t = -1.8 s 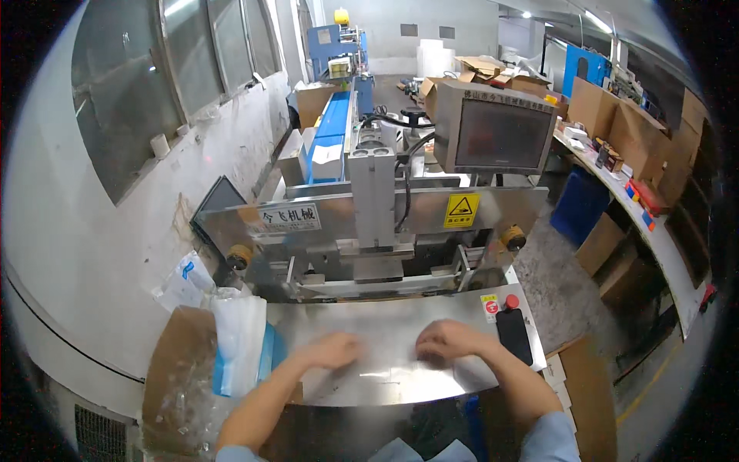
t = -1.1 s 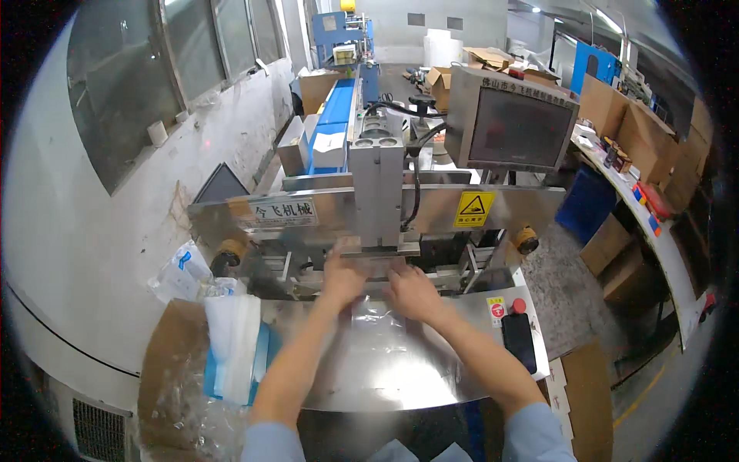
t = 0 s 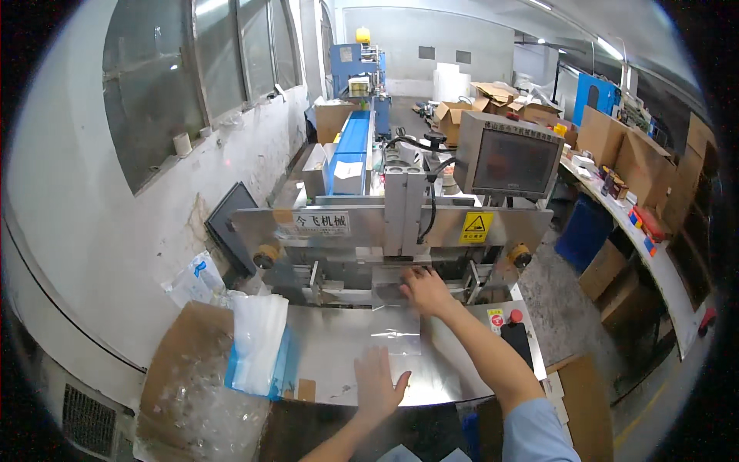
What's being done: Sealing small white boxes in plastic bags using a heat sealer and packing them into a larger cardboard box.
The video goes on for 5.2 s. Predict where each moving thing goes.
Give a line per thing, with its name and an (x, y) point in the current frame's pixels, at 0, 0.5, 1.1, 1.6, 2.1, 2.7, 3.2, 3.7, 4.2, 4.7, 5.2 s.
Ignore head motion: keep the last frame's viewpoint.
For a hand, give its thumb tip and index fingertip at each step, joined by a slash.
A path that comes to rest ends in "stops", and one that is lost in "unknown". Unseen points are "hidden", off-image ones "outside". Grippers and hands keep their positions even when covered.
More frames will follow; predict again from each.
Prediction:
clear plastic bag: (396, 312) (400, 323) (400, 323) (411, 339) (495, 390) outside outside outside outside hidden hidden
small white box: hidden (400, 319) (400, 319) (410, 339) (494, 390) outside outside outside outside hidden hidden
left hand: (407, 375)/(386, 352) (383, 365)/(357, 347) (371, 343)/(356, 331) (394, 333)/(377, 326) (412, 323)/(406, 303) (385, 292)/(377, 287) (313, 323)/(303, 315) (157, 344)/(153, 344) (165, 356)/(159, 357) (182, 367)/(176, 368) (188, 351)/(185, 355)
right hand: (403, 288)/(408, 272) (419, 291)/(419, 279) (427, 337)/(433, 321) (426, 341)/(436, 321) (500, 403)/(507, 366) outside outside outside (539, 449)/(548, 445) (527, 408)/(545, 393) (522, 431)/(532, 427)

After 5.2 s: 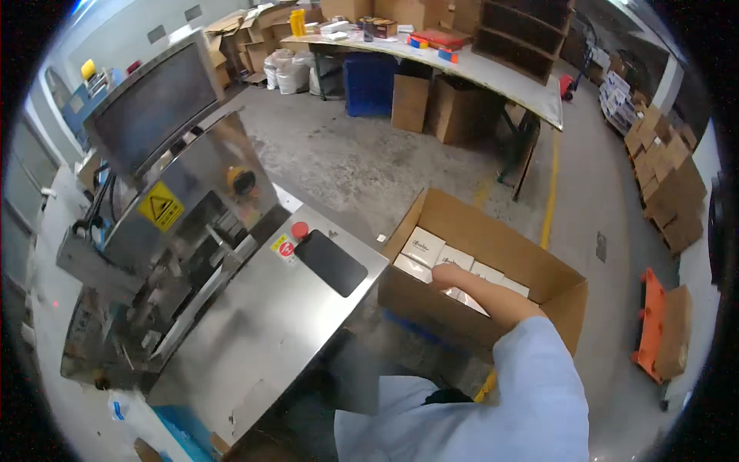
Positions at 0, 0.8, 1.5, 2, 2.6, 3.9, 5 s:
clear plastic bag: hidden hidden (264, 428) (269, 417) (262, 395) (206, 339) (194, 328)
left hand: outside (142, 434)/(134, 433) (253, 406)/(260, 401) (256, 410)/(249, 398) (249, 403)/(248, 396) (264, 362)/(232, 356) (241, 373)/(206, 383)
right hand: (435, 297)/(442, 284) (479, 259)/(475, 245) (262, 388)/(260, 380) (282, 388)/(279, 380) (287, 368)/(282, 357) (203, 312)/(189, 288) (191, 296)/(184, 280)

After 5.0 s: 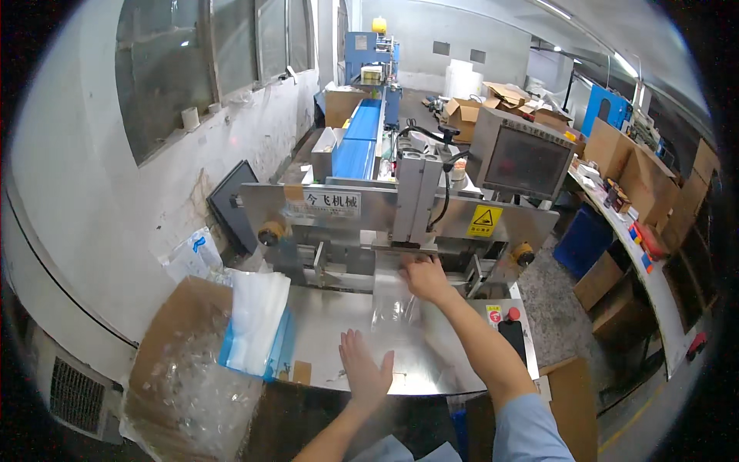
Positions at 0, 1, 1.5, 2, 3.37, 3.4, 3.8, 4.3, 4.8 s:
clear plastic bag: (395, 298) (395, 309) (428, 374) (570, 403) outside outside outside outside outside
small white box: hidden (396, 304) (428, 374) (570, 403) outside outside outside outside outside
large open cardboard box: (560, 407) (560, 407) (560, 407) (560, 407) (560, 407) (560, 407) (596, 403) (590, 412) (568, 439)
left hand: (391, 355)/(358, 334) (373, 312)/(354, 302) (409, 366)/(401, 343) (354, 272)/(355, 274) (321, 340)/(307, 318) (314, 338)/(299, 317) (372, 366)/(367, 343) (361, 368)/(355, 347) (478, 382)/(462, 372)
right hand: (405, 276)/(409, 263) (419, 315)/(426, 302) (437, 377)/(436, 335) (569, 412)/(583, 396) (539, 461)/outside (535, 461)/(532, 461) outside outside outside

